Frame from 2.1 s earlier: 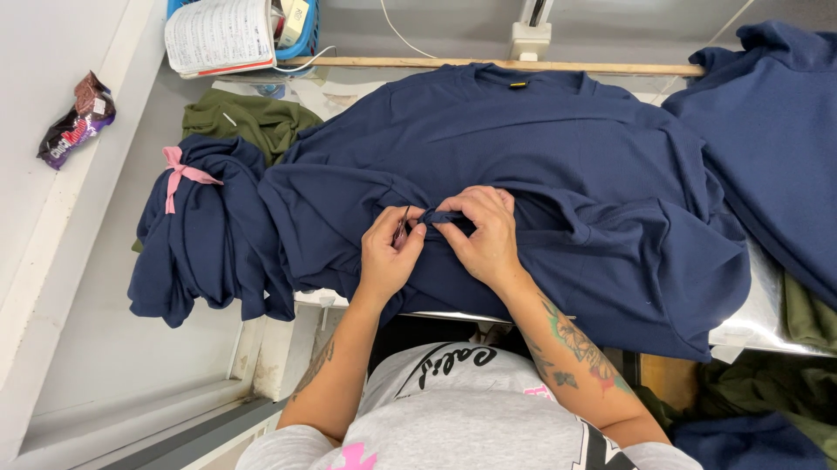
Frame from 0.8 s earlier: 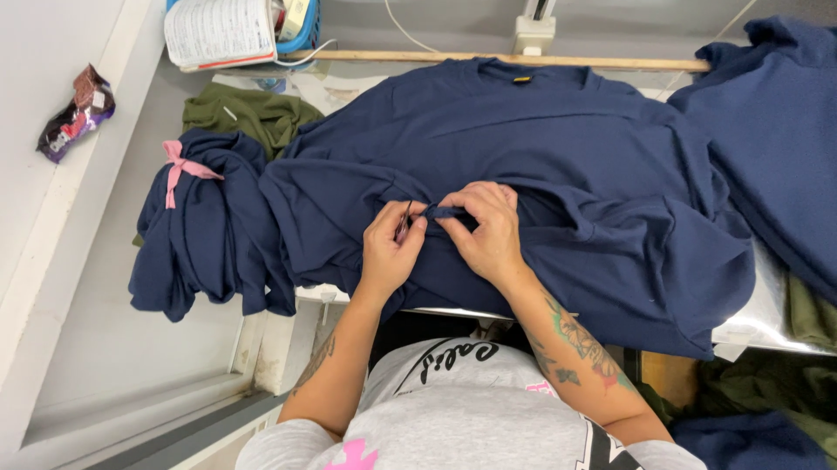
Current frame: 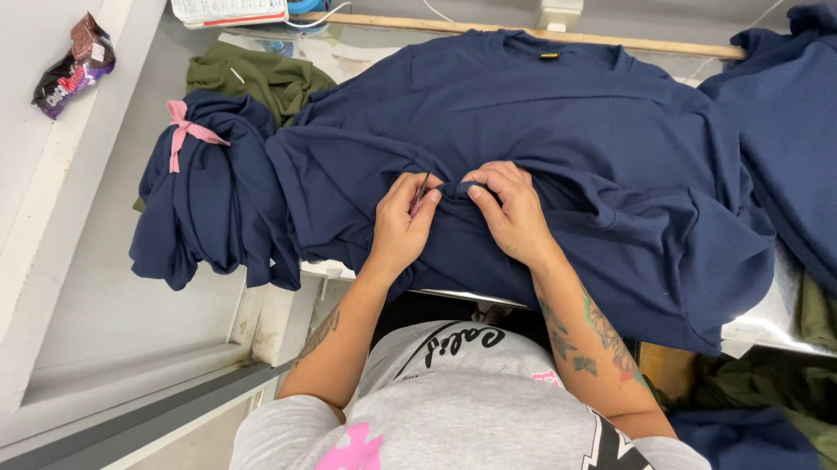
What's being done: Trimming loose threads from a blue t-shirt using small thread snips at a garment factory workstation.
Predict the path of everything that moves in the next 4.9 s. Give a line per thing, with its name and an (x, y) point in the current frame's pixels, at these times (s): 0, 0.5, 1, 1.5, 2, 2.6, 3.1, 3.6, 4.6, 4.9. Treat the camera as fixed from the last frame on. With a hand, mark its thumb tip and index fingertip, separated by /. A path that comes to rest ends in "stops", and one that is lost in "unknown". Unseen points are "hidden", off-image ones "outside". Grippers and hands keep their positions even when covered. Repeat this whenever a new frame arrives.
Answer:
pink-handled thread snips: (418, 196) (419, 203) (447, 210) (450, 208) (425, 212) (431, 210) (421, 207) (450, 206) (414, 190) (455, 206)
left hand: (435, 192)/(438, 188) (443, 201)/(431, 168) (446, 212)/(447, 193) (447, 211)/(451, 192) (448, 204)/(443, 180) (451, 199)/(451, 195) (436, 191)/(440, 194) (459, 207)/(458, 179) (432, 183)/(431, 185) (456, 212)/(457, 183)
right hand: (470, 187)/(461, 185) (463, 198)/(462, 188) (466, 194)/(470, 193) (466, 195)/(469, 195) (466, 195)/(467, 193) (462, 202)/(467, 193) (470, 196)/(468, 187) stops

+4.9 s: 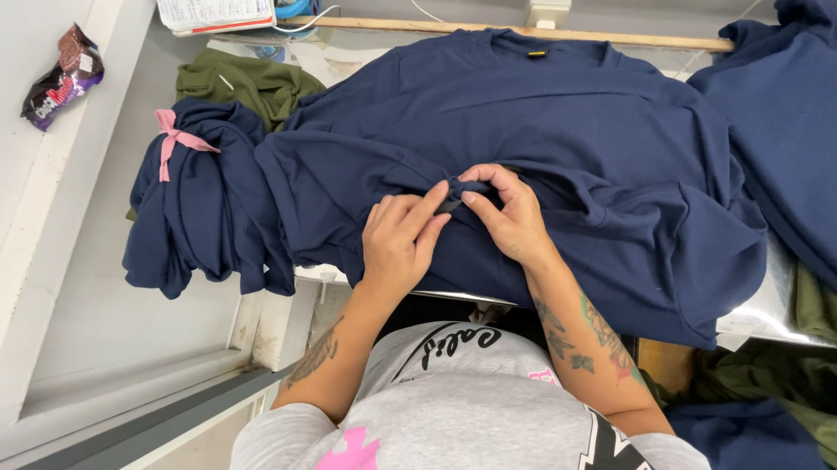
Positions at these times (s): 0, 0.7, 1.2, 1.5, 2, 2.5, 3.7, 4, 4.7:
navy blue t-shirt: (555, 235) (564, 235) (544, 246) (548, 252) (541, 251) (541, 248) stops
pink-handled thread snips: (443, 209) (429, 200) (423, 194) (433, 201) (419, 185) stops
left hand: (445, 214)/(445, 186) (457, 191)/(451, 178) (465, 205)/(462, 187) (460, 198)/(461, 188) stops
right hand: (463, 193)/(461, 181) (489, 181)/(489, 159) (475, 172)/(480, 150) (475, 183)/(472, 185) (477, 168)/(476, 184) (470, 177)/(471, 194) (468, 181)/(471, 194) stops

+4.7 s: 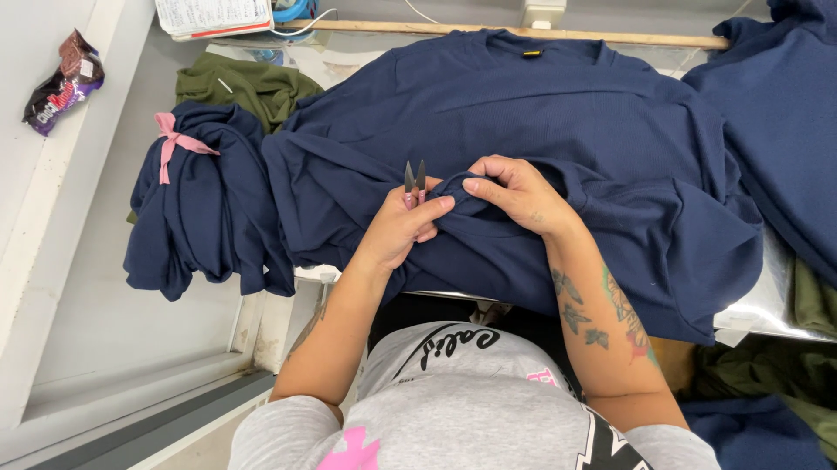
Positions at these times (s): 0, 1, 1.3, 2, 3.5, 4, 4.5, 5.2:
navy blue t-shirt: (534, 242) (534, 243) (534, 243) (534, 244) (535, 243) (534, 243) (527, 247) (555, 244)
left hand: (455, 201)/(452, 192) (453, 201)/(454, 190) (453, 201)/(454, 191) (458, 200)/(454, 190) (458, 205)/(454, 192) (449, 201)/(452, 191) (437, 194)/(440, 189) (455, 204)/(452, 195)
right hand: (463, 184)/(466, 194) (463, 183)/(466, 195) (464, 182)/(466, 195) (460, 194)/(466, 198) (463, 190)/(469, 200) (467, 178)/(467, 199) (505, 146)/(490, 151) (472, 203)/(478, 191)

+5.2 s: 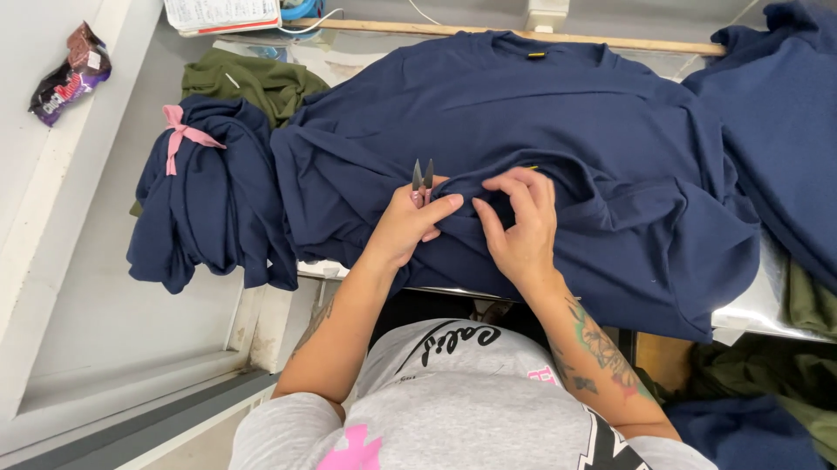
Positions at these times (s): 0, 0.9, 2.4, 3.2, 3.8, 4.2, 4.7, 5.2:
pink-handled thread snips: (421, 187) (473, 224) (474, 198) (467, 223) (453, 213) (473, 216) stops
left hand: (462, 198)/(458, 189) (473, 206)/(473, 199) (467, 208)/(472, 187) (478, 209)/(476, 195) (463, 202)/(470, 199) (469, 204)/(471, 204) stops
right hand: (479, 196)/(486, 184) (476, 193)/(480, 194) stops

